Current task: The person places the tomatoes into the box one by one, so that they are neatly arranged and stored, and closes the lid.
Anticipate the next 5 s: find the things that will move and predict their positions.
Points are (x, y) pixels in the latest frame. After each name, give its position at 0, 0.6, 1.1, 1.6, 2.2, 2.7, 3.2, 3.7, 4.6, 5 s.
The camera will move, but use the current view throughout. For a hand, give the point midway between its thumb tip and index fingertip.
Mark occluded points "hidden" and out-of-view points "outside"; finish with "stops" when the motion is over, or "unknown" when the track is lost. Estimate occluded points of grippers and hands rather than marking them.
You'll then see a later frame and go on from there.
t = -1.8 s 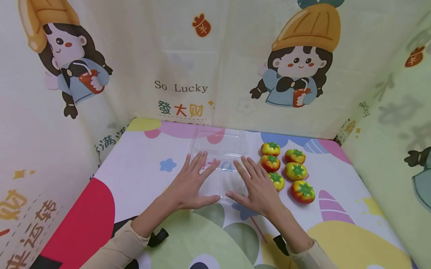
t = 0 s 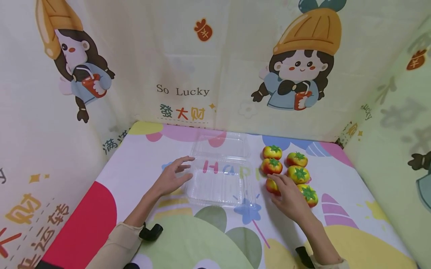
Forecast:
red and yellow tomato: (274, 185) (275, 185) (275, 185) (272, 182) (267, 173) (258, 168) (249, 165) (242, 166) (224, 169) (219, 171)
right hand: (270, 189) (272, 189) (273, 189) (270, 186) (264, 177) (256, 171) (248, 168) (239, 168) (221, 171) (215, 172)

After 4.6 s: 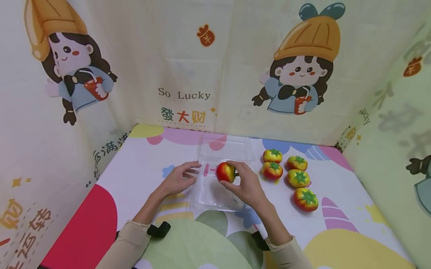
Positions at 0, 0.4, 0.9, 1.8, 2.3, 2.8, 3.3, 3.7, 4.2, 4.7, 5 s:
red and yellow tomato: (226, 173) (220, 174) (214, 174) (209, 174) stops
right hand: (223, 175) (217, 175) (210, 175) (206, 174) (210, 175) (218, 177) (231, 176) (242, 175) (254, 174) (263, 172) (266, 172)

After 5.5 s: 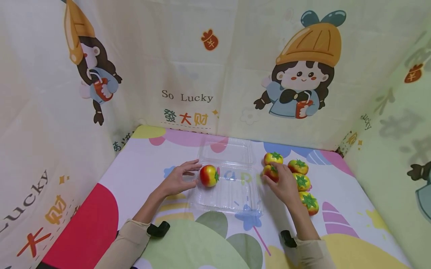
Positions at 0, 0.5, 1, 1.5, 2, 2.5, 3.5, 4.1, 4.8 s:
red and yellow tomato: (273, 173) (272, 173) (274, 173) (276, 172) (274, 171) (272, 170) (259, 172) (253, 175) (243, 180)
right hand: (268, 172) (268, 171) (272, 173) (274, 173) (272, 171) (271, 170) (258, 174) (252, 177) (240, 183)

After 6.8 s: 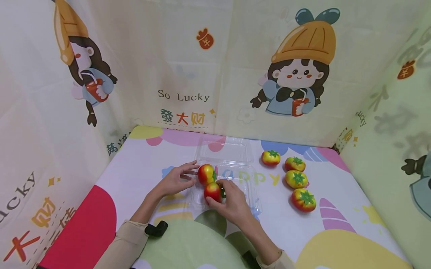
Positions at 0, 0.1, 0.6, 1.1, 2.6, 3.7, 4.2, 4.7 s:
red and yellow tomato: (214, 194) (213, 193) (206, 194) stops
right hand: (210, 194) (210, 194) (205, 195) (207, 194) (243, 178) (259, 172) (263, 169) (266, 163)

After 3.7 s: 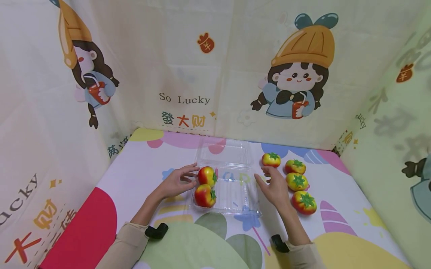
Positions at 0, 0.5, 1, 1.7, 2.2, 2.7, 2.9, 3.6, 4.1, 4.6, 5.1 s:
right hand: (259, 175) (263, 171) (266, 165) (267, 160) (267, 158) (268, 158) (269, 159) (270, 160) (272, 160) (273, 160) (272, 164)

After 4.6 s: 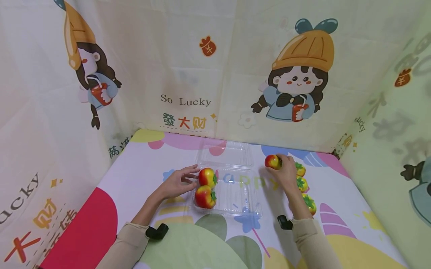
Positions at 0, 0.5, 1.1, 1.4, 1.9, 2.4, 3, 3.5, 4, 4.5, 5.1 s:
red and yellow tomato: (273, 162) (272, 166) (269, 167) (267, 167) (261, 168) (253, 168) (245, 170) (239, 172) (233, 175) (228, 178) (225, 178)
right hand: (273, 162) (272, 166) (269, 167) (267, 168) (261, 169) (253, 169) (244, 171) (238, 173) (231, 176) (226, 179) (224, 179)

